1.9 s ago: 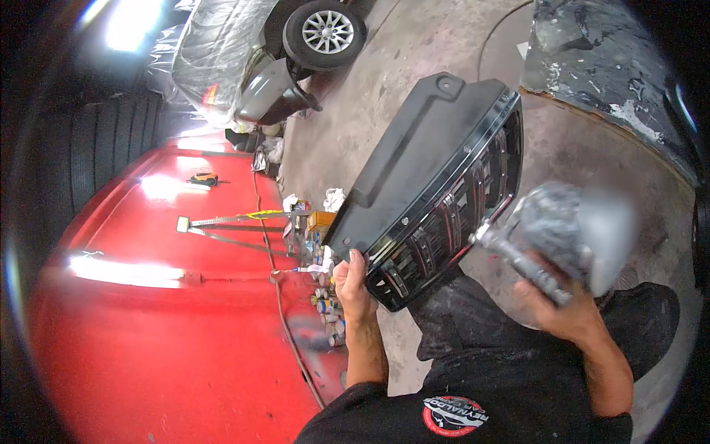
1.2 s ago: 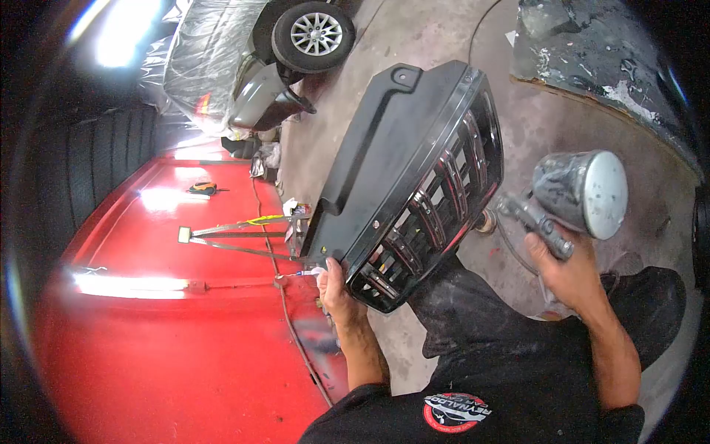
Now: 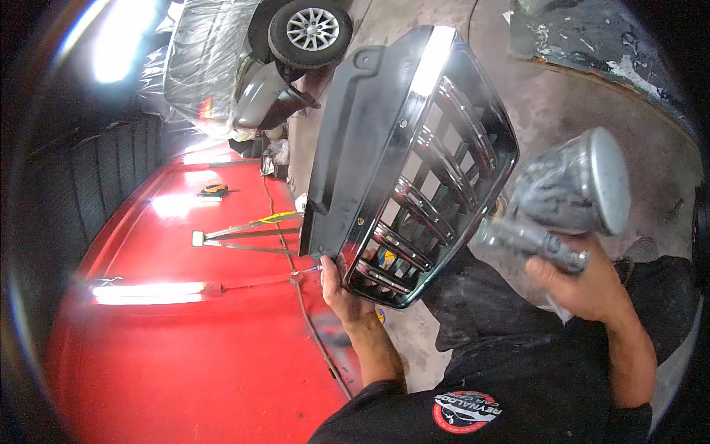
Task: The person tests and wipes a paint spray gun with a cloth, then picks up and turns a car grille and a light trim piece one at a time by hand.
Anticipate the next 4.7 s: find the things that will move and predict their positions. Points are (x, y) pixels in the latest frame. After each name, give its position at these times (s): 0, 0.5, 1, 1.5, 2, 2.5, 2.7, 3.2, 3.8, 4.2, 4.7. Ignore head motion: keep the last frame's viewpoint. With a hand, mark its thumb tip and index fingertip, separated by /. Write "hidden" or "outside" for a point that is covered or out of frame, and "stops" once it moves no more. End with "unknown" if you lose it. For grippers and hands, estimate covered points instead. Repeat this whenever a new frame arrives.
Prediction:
paint spray gun with metal cup: (555, 208) (589, 192) (557, 219) (593, 184) (585, 191) (550, 228) (538, 241) (533, 263) (589, 207) (545, 260) (549, 259)
black and chrome car grille: (413, 178) (412, 173) (409, 175) (410, 175) (412, 173) (408, 171) (407, 167) (410, 148) (379, 154) (368, 146) (378, 137)
white wiping cloth: (559, 309) (564, 284) (563, 280) (562, 275) (561, 285) hidden hidden hidden hidden hidden hidden
left hand: (319, 261)/(345, 247) (314, 262)/(340, 243) (320, 259)/(345, 246) (324, 255)/(346, 249) (321, 257)/(345, 251) (322, 257)/(344, 248) (320, 259)/(348, 243) (333, 241)/(358, 219) (322, 246)/(343, 216) (321, 249)/(346, 214) (325, 237)/(349, 200)
right hand: (531, 268)/(530, 238) (560, 224)/(560, 207) (531, 271)/(536, 240) (556, 224)/(558, 209) (556, 231)/(558, 221) (519, 280)/(533, 254) (508, 299)/(522, 262) (508, 321)/(514, 282) (553, 256)/(555, 239) (510, 309)/(521, 272) (507, 316)/(521, 277)

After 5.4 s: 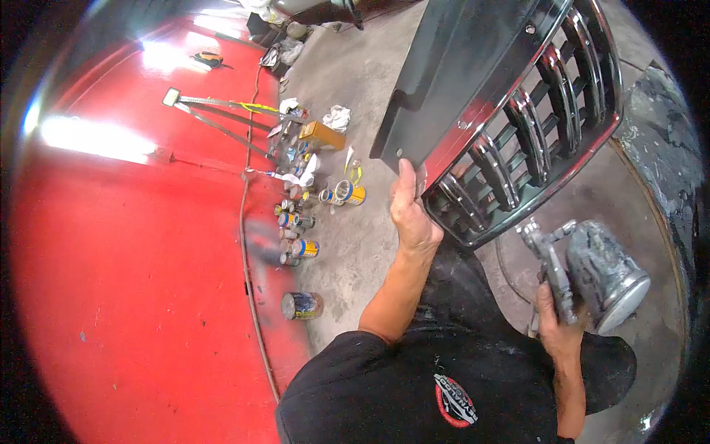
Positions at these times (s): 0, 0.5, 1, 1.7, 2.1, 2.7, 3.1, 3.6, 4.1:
paint spray gun with metal cup: (585, 272) (649, 268) (588, 267) (668, 261) (632, 257) (556, 284) (585, 283) (550, 279) (572, 270)
black and chrome car grille: (505, 117) (514, 120) (510, 116) (522, 120) (523, 119) (537, 110) (553, 161) (518, 150) (525, 163)
white wiping cloth: hidden (581, 309) (594, 307) (612, 302) (583, 310) hidden hidden hidden hidden
left hand: (393, 161)/(431, 145) (397, 169)/(438, 155) (392, 164)/(428, 153) (389, 164)/(431, 158) (389, 163)/(430, 155) (429, 147)/(463, 138) (479, 164)/(503, 168) (469, 150)/(489, 167) (483, 162)/(484, 193)
right hand: (542, 288)/(551, 270) (620, 266)/(608, 265) (558, 286)/(561, 276) (647, 254)/(634, 255) (600, 266)/(597, 257) (514, 319)/(526, 288) (539, 305)/(549, 278) (512, 308)/(525, 280) (535, 292)/(547, 273)

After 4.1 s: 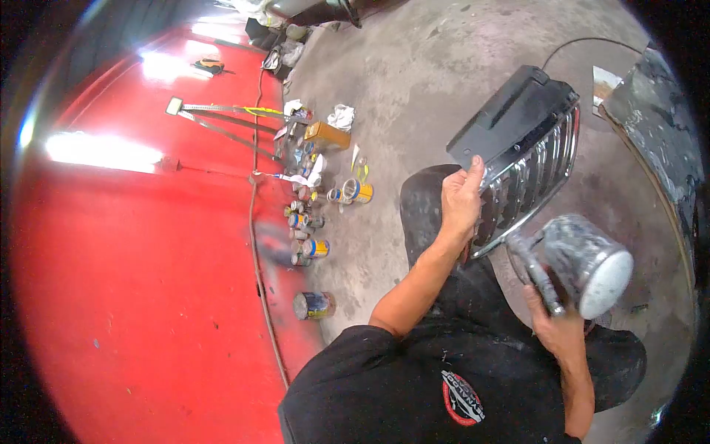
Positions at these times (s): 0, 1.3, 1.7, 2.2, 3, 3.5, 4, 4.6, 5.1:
paint spray gun with metal cup: (569, 266) (626, 251) (614, 250) (644, 247) (638, 245) (616, 239) (631, 238) stops
black and chrome car grille: (519, 158) (489, 145) (503, 164) (525, 170) (503, 143) (502, 140) (505, 139) (499, 139) (508, 138)
white wiping cloth: hidden (572, 303) (582, 296) (595, 287) hidden hidden (590, 293) (592, 286) (592, 281)
left hand: (476, 159)/(479, 191) (412, 149)/(435, 169) (422, 157)/(446, 167) (434, 162)/(459, 175) (394, 156)/(422, 154) (389, 155)/(426, 160) (390, 156)/(429, 163) (384, 159)/(419, 165) (392, 157)/(423, 161)
right hand: (531, 289)/(545, 269) (591, 260)/(591, 252) (581, 263)/(585, 244) (616, 246)/(610, 237) (610, 246)/(612, 231) (588, 253)/(591, 241) (610, 246)/(604, 239) (608, 244)/(608, 231) (609, 242)/(605, 236)

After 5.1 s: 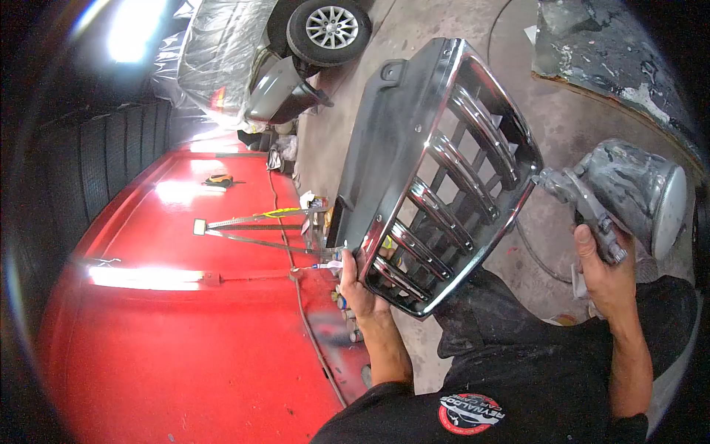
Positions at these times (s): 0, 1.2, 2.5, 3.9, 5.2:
paint spray gun with metal cup: (616, 202) (575, 230) (589, 256) (665, 220) (516, 300)
black and chrome car grille: (438, 180) (432, 180) (411, 187) (451, 199) (442, 165)
white wiping cloth: (579, 282) hidden hidden (590, 309) hidden
left hand: (341, 251)/(366, 244) (338, 255)/(363, 242) (336, 269)/(364, 250) (364, 267)/(367, 288) (401, 212)/(413, 197)
right hand: (579, 230)/(581, 220) (536, 273)/(548, 248) (533, 292)/(550, 259) (617, 233)/(607, 236) (485, 361)/(502, 317)

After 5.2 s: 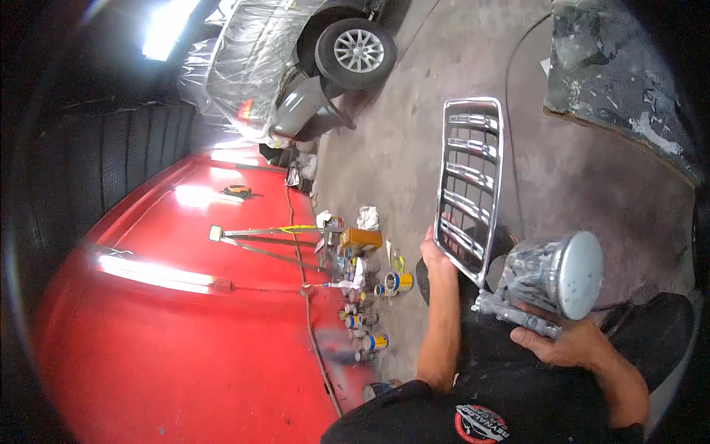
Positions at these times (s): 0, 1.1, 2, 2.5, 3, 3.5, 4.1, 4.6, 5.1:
paint spray gun with metal cup: (538, 286) (609, 213) (586, 228) (614, 216) (586, 234) (682, 217) hidden hidden (618, 234)
black and chrome car grille: (469, 186) (479, 237) (477, 241) (471, 235) (469, 155) (586, 43) stops
white wiping cloth: hidden (588, 295) (571, 308) (584, 301) (576, 339) (639, 326) (671, 336) (672, 339) (587, 328)
left hand: (430, 226)/(442, 213) (397, 246)/(414, 245) (402, 278)/(411, 273) (400, 275)/(408, 276) (399, 202)/(421, 197) (543, 62)/(560, 52) (648, 114)/(646, 127) unknown
right hand: (516, 338)/(526, 304) (581, 244)/(584, 228) (555, 278)/(562, 261) (594, 242)/(588, 247) (561, 294)/(556, 284) (648, 264)/(641, 247) (686, 271)/(673, 252) unknown

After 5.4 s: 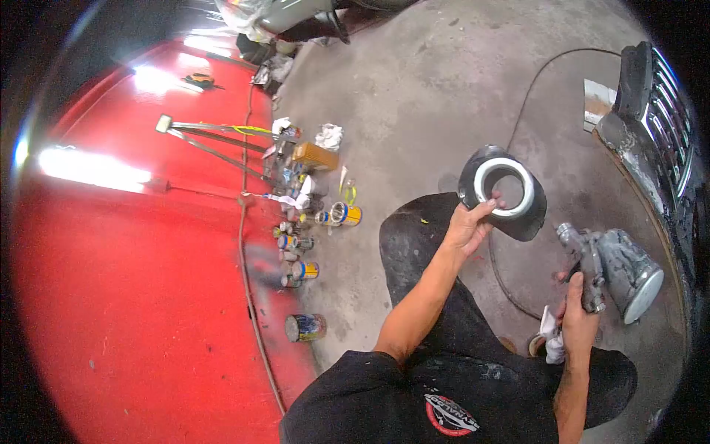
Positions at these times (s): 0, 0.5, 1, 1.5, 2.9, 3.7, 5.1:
paint spray gun with metal cup: (608, 270) (570, 268) (575, 259) (608, 256) (581, 260) (580, 260) (596, 260)
black fog light trim with silver ring: (504, 190) (516, 205) (533, 234) (542, 236) (538, 218) (500, 181) (515, 196)
white wiping cloth: (551, 334) (531, 331) (536, 326) (556, 316) (537, 315) (541, 322) (549, 315)
left hand: (492, 200)/(492, 188) (483, 188)/(504, 197) (504, 200)/(527, 211) (508, 202)/(534, 219) (503, 199)/(527, 203) (457, 187)/(482, 176) (469, 188)/(499, 181)
right hand: (576, 273)/(564, 283) (539, 280)/(541, 280) (541, 269)/(545, 266) (579, 252)/(569, 267) (545, 265)/(556, 259) (551, 267)/(553, 272) (567, 263)/(558, 269)

